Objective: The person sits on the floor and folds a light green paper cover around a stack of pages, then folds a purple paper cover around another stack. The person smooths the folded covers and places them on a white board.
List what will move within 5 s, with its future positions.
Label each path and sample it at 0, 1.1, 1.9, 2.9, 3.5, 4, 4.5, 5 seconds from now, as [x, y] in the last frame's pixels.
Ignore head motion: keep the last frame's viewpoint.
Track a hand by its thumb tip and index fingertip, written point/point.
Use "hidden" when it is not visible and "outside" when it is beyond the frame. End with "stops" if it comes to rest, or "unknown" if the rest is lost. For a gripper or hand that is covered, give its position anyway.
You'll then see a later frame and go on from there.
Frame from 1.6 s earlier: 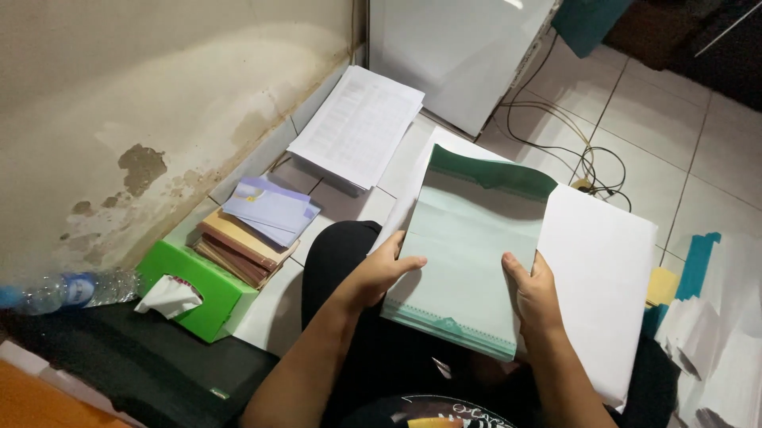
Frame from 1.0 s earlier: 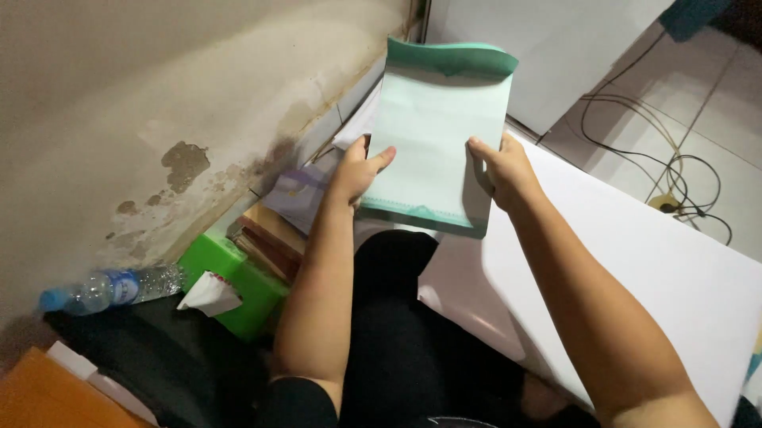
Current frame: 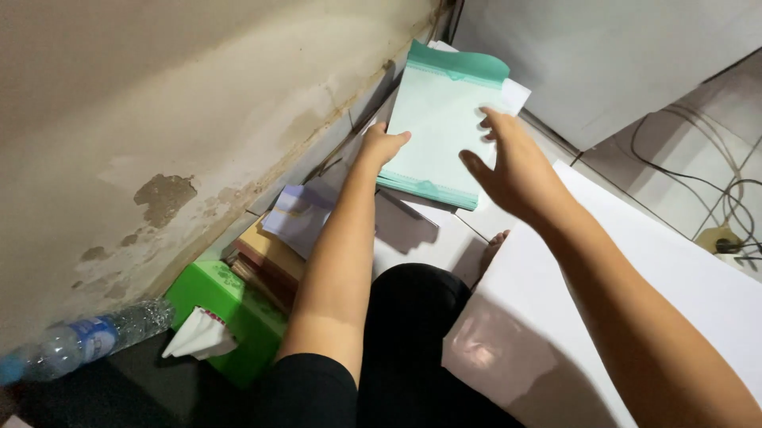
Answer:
white board: [619, 321] [606, 303] [654, 341] [712, 420] stops
stack of folded purple covers: [300, 218] [300, 218] [300, 218] [300, 218] [318, 212] [310, 226] [564, 331] outside
left hand: [407, 134]/[389, 130] [513, 270]/[493, 276] [510, 270]/[493, 278] [323, 243]/[298, 248] [318, 242]/[289, 256] [295, 244]/[291, 249] [501, 399]/[484, 336] outside/[662, 393]
right hand: [472, 159]/[484, 115] outside [554, 348]/[562, 338] [353, 250]/[373, 250] [340, 229]/[355, 237] [330, 236]/[348, 233] [627, 390]/[611, 344] outside/[743, 419]

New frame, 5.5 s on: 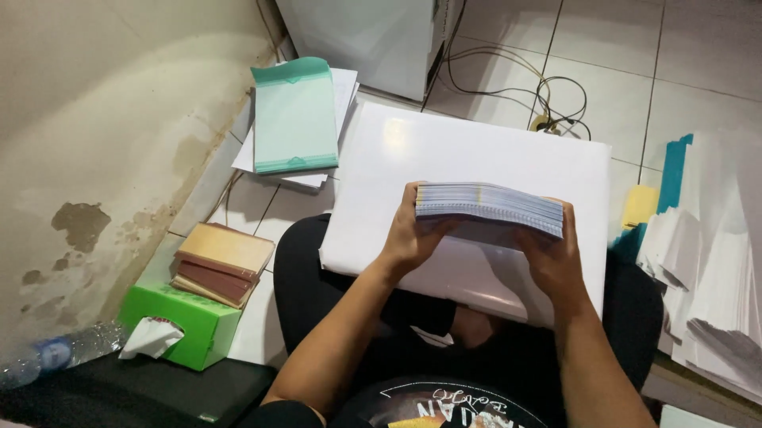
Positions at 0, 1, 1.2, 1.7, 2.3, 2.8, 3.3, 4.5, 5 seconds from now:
stack of folded purple covers: [488, 212] [473, 224] [462, 215] [549, 227] [553, 227] [551, 229] stops
purple paper cover: hidden hidden hidden hidden hidden hidden [482, 228] [423, 221] [434, 217]
left hand: [459, 221]/[438, 189] [454, 242]/[439, 211] [456, 237]/[438, 207] [526, 231]/[506, 198] [530, 232]/[525, 220] [521, 233]/[523, 222] [451, 207]/[442, 202] [412, 229]/[420, 198] [436, 231]/[454, 229]
right hand: [506, 236]/[529, 211] [489, 260]/[498, 194] [490, 247]/[489, 215] [551, 222]/[551, 232] [547, 258]/[591, 235] [528, 255]/[590, 215] [444, 267]/[439, 233] [525, 260]/[574, 243] [536, 264]/[581, 217]

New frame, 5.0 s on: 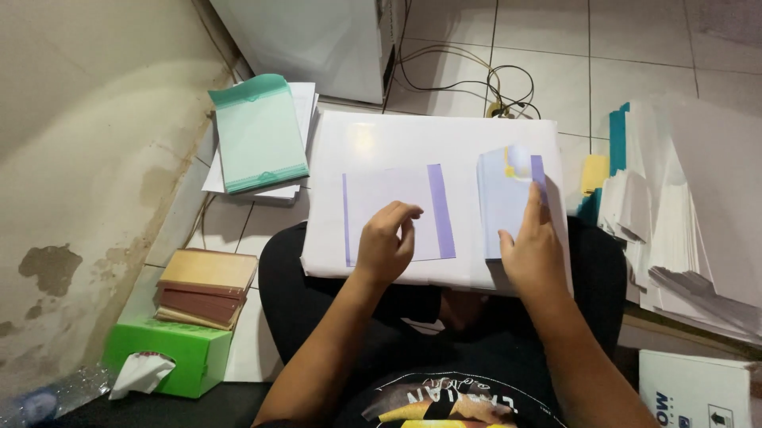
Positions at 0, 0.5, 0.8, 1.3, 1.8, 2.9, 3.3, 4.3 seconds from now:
purple paper cover: [512, 196] [397, 226] [395, 214] [398, 212] [398, 211] [398, 216] [401, 216] [404, 170]
left hand: [407, 220]/[423, 215] [369, 201]/[368, 218] [360, 211]/[356, 208] [367, 216]/[357, 214] [362, 212]/[325, 181] [388, 200]/[386, 176] [388, 195]/[381, 187] [361, 212]/[354, 215]
right hand: [504, 236]/[536, 187] [376, 269]/[362, 223] [386, 263]/[376, 230] [389, 244]/[393, 217] [390, 236]/[393, 205] [413, 257]/[410, 231] [492, 241]/[543, 208] [383, 261]/[383, 228]

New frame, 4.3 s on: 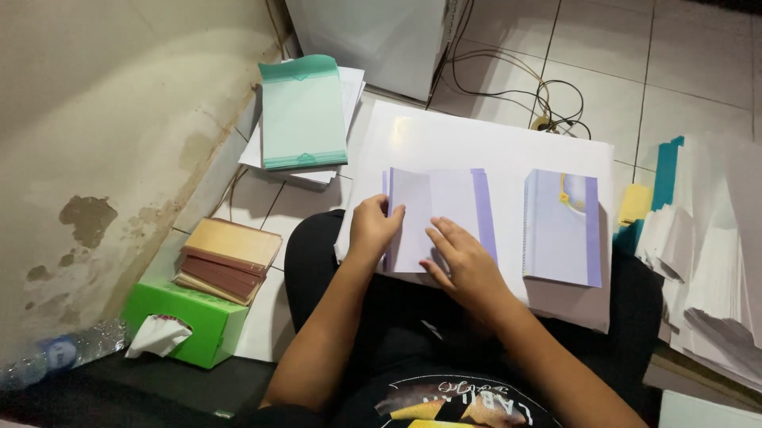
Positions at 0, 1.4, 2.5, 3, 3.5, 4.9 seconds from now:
purple paper cover: [438, 222] [439, 217] [435, 218] [439, 217] [439, 216] [401, 192]
left hand: [402, 209]/[393, 211] [400, 206]/[383, 201] [413, 186]/[418, 174] [434, 201]/[428, 177] [438, 221]/[430, 193] [410, 214]/[404, 229]
right hand: [421, 263]/[426, 229] [428, 238]/[437, 207] [448, 217]/[466, 190] [450, 227]/[478, 200] [445, 247]/[466, 211] [444, 275]/[449, 232]

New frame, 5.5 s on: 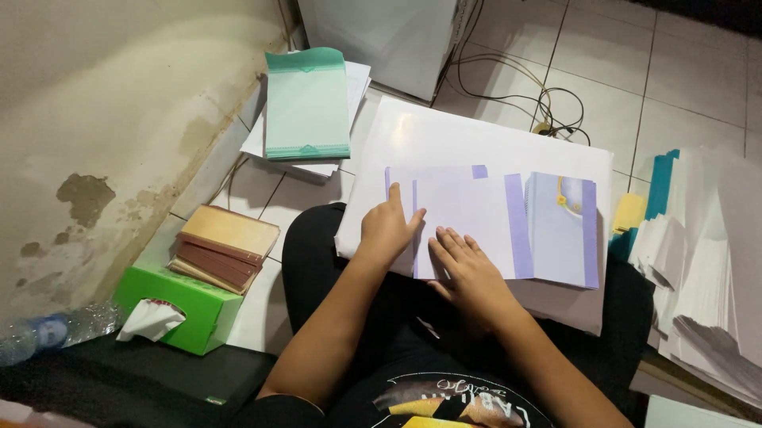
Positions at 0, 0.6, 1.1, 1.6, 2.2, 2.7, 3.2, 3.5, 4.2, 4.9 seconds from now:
purple paper cover: [472, 227] [470, 225] [443, 217] [441, 217] [439, 216] [434, 215] [401, 209] [404, 217] [405, 216] [443, 201]
left hand: [419, 209]/[394, 192] [392, 203]/[394, 193] [414, 201]/[379, 174] [406, 206]/[389, 178] [418, 201]/[424, 175] [412, 196]/[398, 170] [355, 187]/[352, 172] [361, 195]/[351, 171] [363, 194]/[357, 175] [400, 193]/[398, 194]
right hand: [431, 283]/[429, 240] [433, 258]/[432, 240] [411, 251]/[403, 236] [422, 240]/[418, 214] [434, 214]/[428, 181] [451, 224]/[477, 196] [443, 212]/[467, 186] [430, 220]/[452, 188] [443, 218]/[451, 189] [481, 213]/[478, 207]

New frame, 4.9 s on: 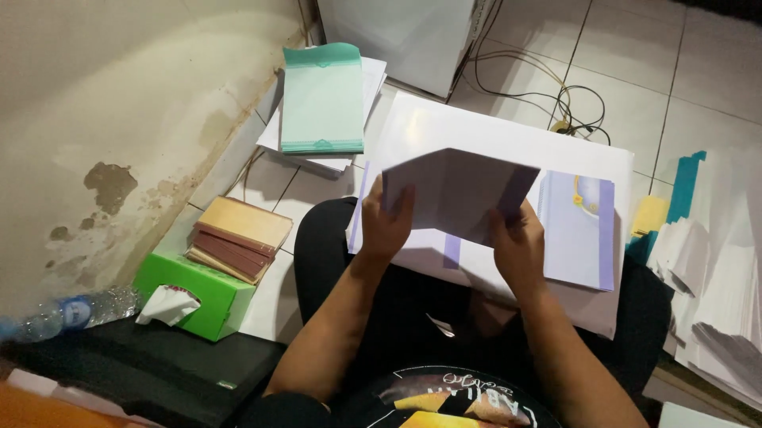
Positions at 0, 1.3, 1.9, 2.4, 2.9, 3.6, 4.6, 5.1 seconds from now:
white board: [498, 212] [498, 212] [498, 212] [498, 212] [498, 212] [498, 212] [473, 208] [477, 208]
stack of folded purple covers: [577, 229] [577, 229] [577, 229] [577, 229] [577, 229] [577, 229] [557, 221] [557, 231]
purple paper cover: [455, 196] [455, 196] [455, 194] [448, 214] [447, 219] [446, 218] [427, 215] [424, 219]
left hand: [411, 186]/[409, 187] [418, 193]/[414, 190] [422, 190]/[415, 197] [445, 214]/[448, 189] [432, 207]/[438, 188] [436, 207]/[439, 192] [404, 189]/[380, 166] [393, 193]/[353, 185]
right hand: [492, 209]/[490, 203] [483, 213]/[480, 208] [492, 221]/[490, 217] [487, 218]/[485, 204] [510, 247]/[516, 219] [606, 232]/[627, 227] [568, 226]/[587, 216] [557, 238]/[580, 226]

